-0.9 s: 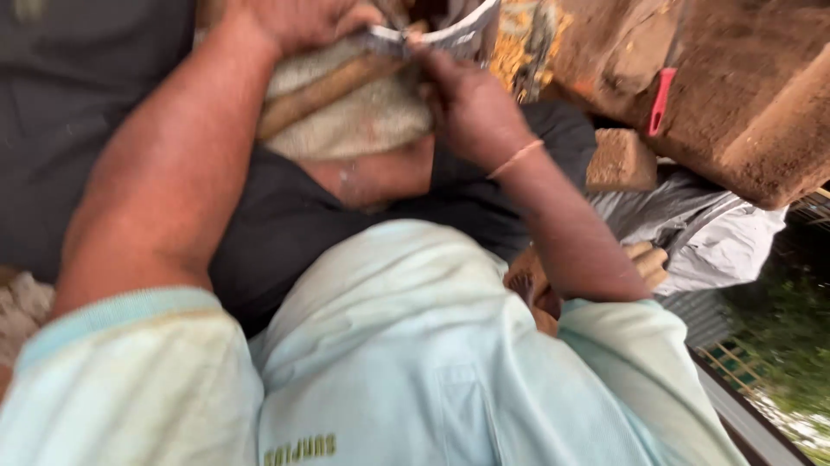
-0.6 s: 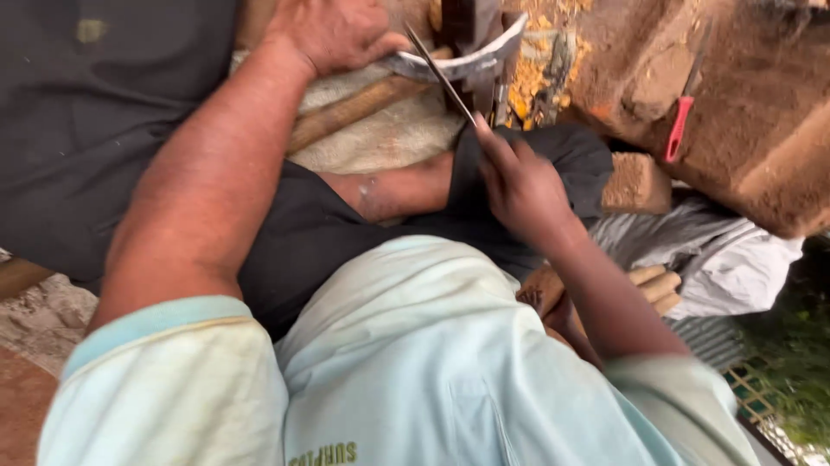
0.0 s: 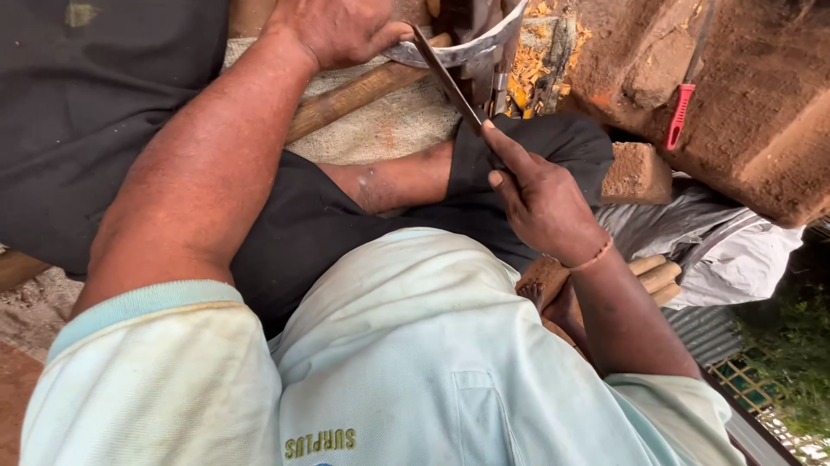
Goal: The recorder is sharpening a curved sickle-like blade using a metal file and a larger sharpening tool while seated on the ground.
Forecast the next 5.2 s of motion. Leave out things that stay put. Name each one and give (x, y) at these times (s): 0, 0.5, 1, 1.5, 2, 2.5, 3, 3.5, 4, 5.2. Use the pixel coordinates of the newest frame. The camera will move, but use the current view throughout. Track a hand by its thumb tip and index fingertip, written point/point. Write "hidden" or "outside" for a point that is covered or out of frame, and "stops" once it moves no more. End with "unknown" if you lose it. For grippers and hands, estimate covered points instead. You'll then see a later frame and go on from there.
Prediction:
metal file: (451, 85) (442, 92) (474, 56) (443, 80) (431, 58) (472, 52) (422, 41) (409, 37) (435, 91) (433, 91)
right hand: (489, 175)/(486, 120) (475, 165)/(467, 117) (499, 145)/(504, 85) (483, 173)/(480, 120) (462, 141)/(458, 91) (489, 132)/(487, 75) (462, 130)/(446, 72) (439, 108)/(431, 52) (475, 176)/(471, 122) (472, 176)/(467, 120)

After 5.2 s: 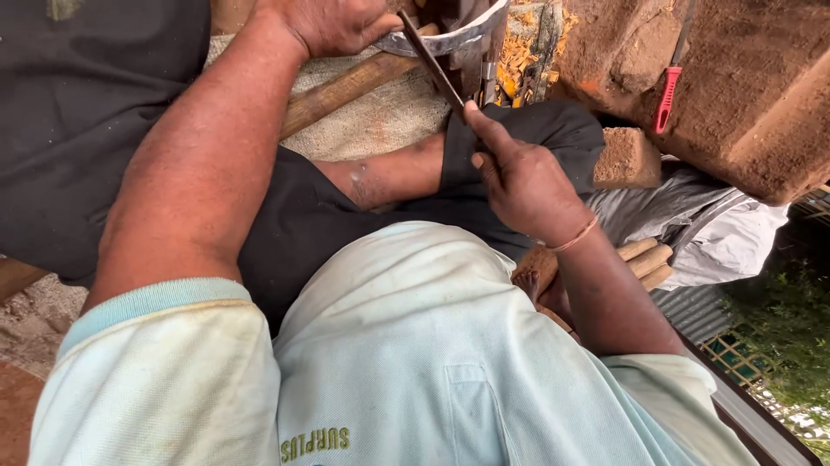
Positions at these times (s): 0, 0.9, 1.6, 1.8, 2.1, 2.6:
metal file: (436, 69) (432, 57) (406, 83) (393, 36) (431, 15) (424, 69)
curved sickle with wooden handle: (424, 45) (420, 48) (404, 67) (419, 59) (405, 81) (402, 58)
left hand: (397, 24)/(360, 17) (389, 25)/(356, 17) (360, 52)/(357, 55) (393, 55)/(374, 47) (382, 76)/(357, 42) (370, 31)/(334, 9)
right hand: (473, 158)/(470, 100) (467, 139)/(464, 77) (443, 150)/(432, 97) (441, 125)/(434, 72) (457, 120)/(469, 47) (464, 169)/(467, 107)

